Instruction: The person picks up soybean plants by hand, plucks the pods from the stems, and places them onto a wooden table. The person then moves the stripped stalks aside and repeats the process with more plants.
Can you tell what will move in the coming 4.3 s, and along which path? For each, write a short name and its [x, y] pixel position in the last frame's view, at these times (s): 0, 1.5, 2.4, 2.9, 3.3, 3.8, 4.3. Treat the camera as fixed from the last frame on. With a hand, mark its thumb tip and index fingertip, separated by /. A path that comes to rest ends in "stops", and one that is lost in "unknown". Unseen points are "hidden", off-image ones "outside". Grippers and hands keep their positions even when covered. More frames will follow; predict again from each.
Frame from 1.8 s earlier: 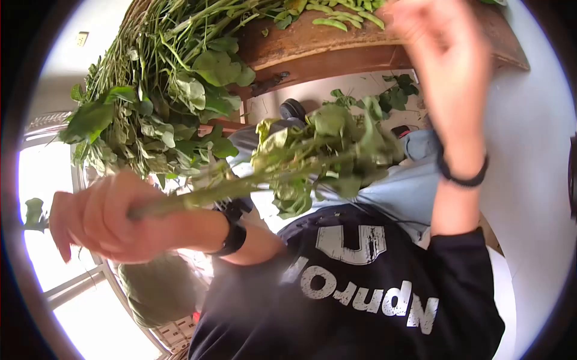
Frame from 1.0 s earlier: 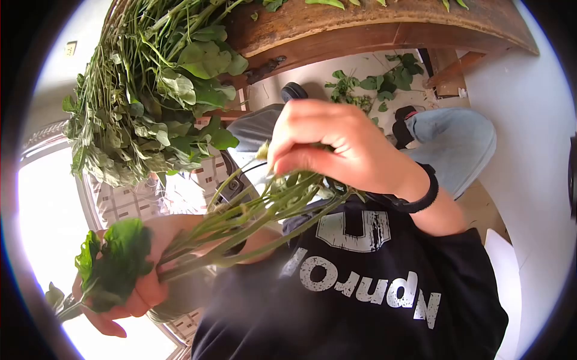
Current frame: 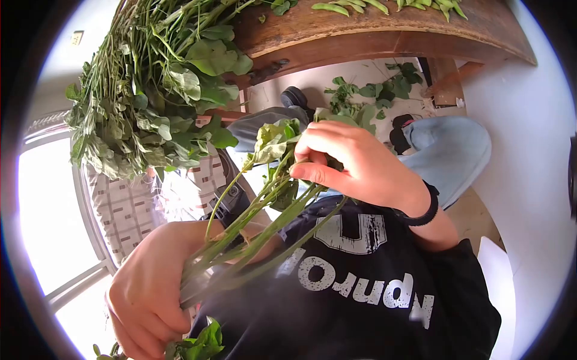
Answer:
soybean plant with yellowish leaves: [261, 216] [238, 122] hidden [94, 129] [97, 124] stops
soybean plant with broad green leaves: hidden hidden hidden hidden [102, 8] outside [117, 6]
left hand: [155, 340]/[163, 343] [83, 164]/[84, 163] unknown
right hand: [297, 176]/[308, 164] [339, 102]/[327, 74] [421, 83]/[405, 77] unknown

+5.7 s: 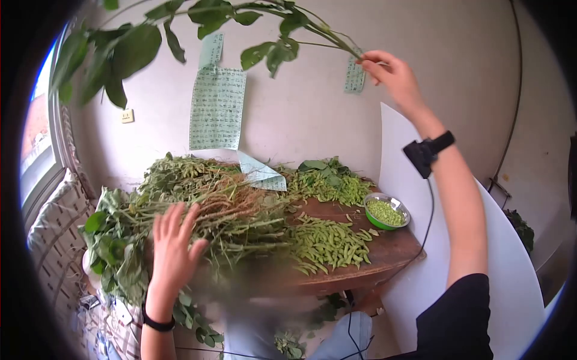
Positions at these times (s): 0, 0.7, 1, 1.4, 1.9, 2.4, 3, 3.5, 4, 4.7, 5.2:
soybean plant with broad green leaves: [216, 22] [389, 302] [362, 292] [289, 275] [291, 270] [285, 269] [252, 275] [234, 285] [232, 296] [256, 291] [288, 293]
small green soybean pod: hidden hidden hidden hidden hidden hidden hidden [376, 312] [366, 300] hidden hidden
left hand: [201, 245]/[196, 213] [368, 247]/[372, 222] [367, 221]/[378, 223] [271, 202]/[295, 194] [253, 200]/[272, 187] [298, 206]/[300, 202] [204, 205]/[221, 223] [142, 205]/[157, 224] [168, 222]/[169, 223] [178, 230]/[178, 220] [204, 206]/[208, 200]
right hand: [363, 63]/[357, 60] [432, 200]/[430, 192] [408, 212]/[405, 208] [323, 311]/[331, 292] [347, 287]/[338, 284] [311, 301]/[316, 287] [310, 330]/[312, 329] [376, 313]/[377, 301] [368, 304]/[371, 286] [330, 289]/[323, 284] [351, 290]/[340, 292]

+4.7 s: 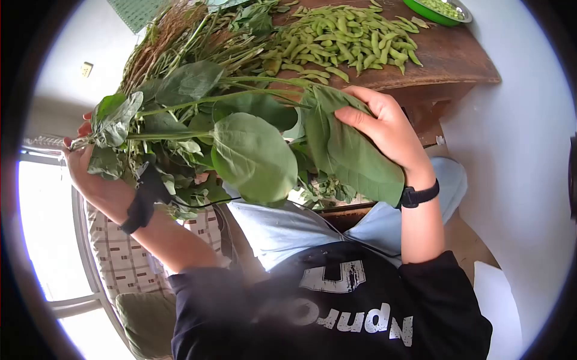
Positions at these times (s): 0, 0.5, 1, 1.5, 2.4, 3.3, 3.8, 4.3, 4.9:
soybean plant with broad green leaves: [239, 139] [286, 128] [121, 178] [81, 179] [111, 172] stops
small leafy soybean stalk: hidden hidden hidden hidden hidden [174, 32] outside [155, 43] hidden
soybean plant with bushy roots: hidden hidden hidden hidden hidden hidden hidden [166, 47] [129, 48]
left hand: [91, 137]/[86, 127] [113, 81]/[122, 68] unknown
right hand: [337, 114]/[327, 104] [386, 114]/[359, 120] [366, 121]/[323, 124] unknown

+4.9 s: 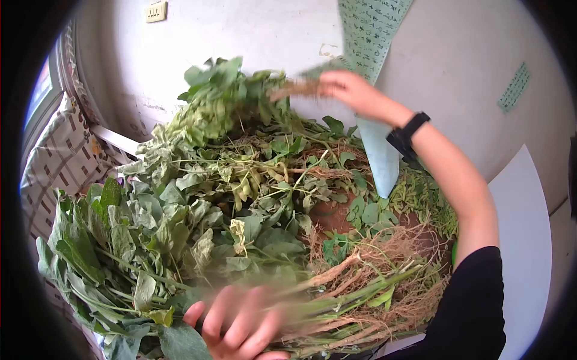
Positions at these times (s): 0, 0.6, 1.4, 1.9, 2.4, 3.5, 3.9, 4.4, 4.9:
soybean plant with bushy roots: [239, 97] [243, 138] [243, 138] [243, 138] hidden hidden hidden hidden hidden
bunch of green soybean stalks: hidden [255, 103] [281, 56] [259, 56] [241, 139] [241, 139] [241, 139] [241, 139] [230, 112]
pod-laden soybean plant with brown stem: hidden hidden hidden hidden [254, 141] [263, 67] [250, 94] [158, 236] [135, 249]
left hand: [288, 348]/[274, 316] [287, 345]/[280, 296] [288, 348]/[277, 299] [288, 347]/[277, 298] [289, 343]/[275, 294] [293, 346]/[270, 298] outside [132, 256]/[131, 248] [163, 277]/[167, 261]
right hand: [321, 96]/[317, 95] [315, 126]/[314, 135] [325, 70]/[330, 74] [314, 117]/[320, 105] [352, 145]/[347, 136] [354, 64]/[354, 72] [338, 76]/[334, 81] [269, 133]/[266, 107] [268, 151]/[247, 131]

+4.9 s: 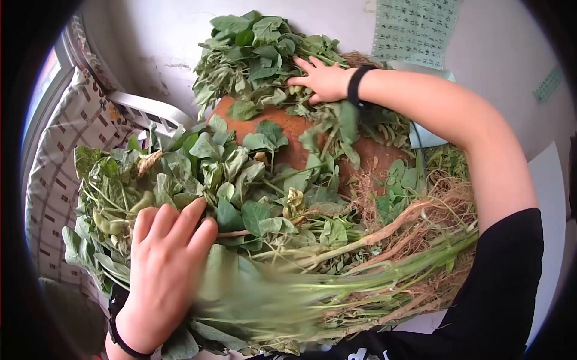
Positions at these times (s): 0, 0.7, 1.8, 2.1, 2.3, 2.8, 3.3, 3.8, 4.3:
bunch of green soybean stalks: [270, 63] [500, 253] hidden hidden hidden hidden hidden hidden hidden
pod-laden soybean plant with brown stem: [162, 216] hidden outside outside outside outside outside outside outside
right hand: [311, 105]/[288, 84] [479, 319]/[483, 236] outside outside outside [476, 334]/[484, 327] outside unknown

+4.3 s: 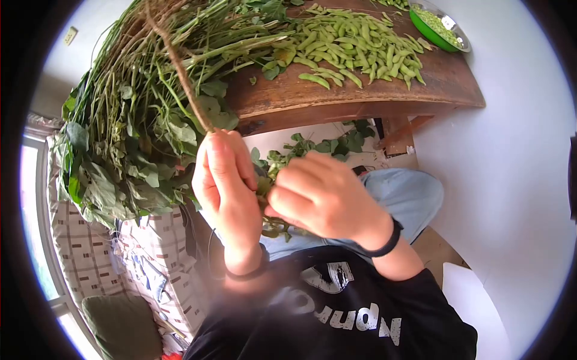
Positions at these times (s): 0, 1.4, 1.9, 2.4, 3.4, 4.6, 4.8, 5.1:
pod-laden soybean plant with brown stem: [261, 189] [242, 211] [222, 200] [253, 211] [227, 201] [210, 193] [234, 189] [250, 189]
pair of green soybean pods: hidden hidden hidden hidden hidden [304, 215] [330, 185] [344, 166]
left hand: [208, 133]/[237, 168] [156, 168]/[206, 197] [127, 171]/[177, 191] [151, 173]/[211, 199] [125, 155]/[172, 181] [110, 166]/[143, 183] [123, 155]/[164, 177] [141, 161]/[188, 174]
right hand: [277, 209]/[284, 197] [265, 200]/[268, 187] [491, 343]/[488, 315] [257, 210]/[248, 179] [317, 118]/[315, 100] [304, 220]/[303, 207] [338, 186]/[328, 181] [369, 163]/[334, 151]

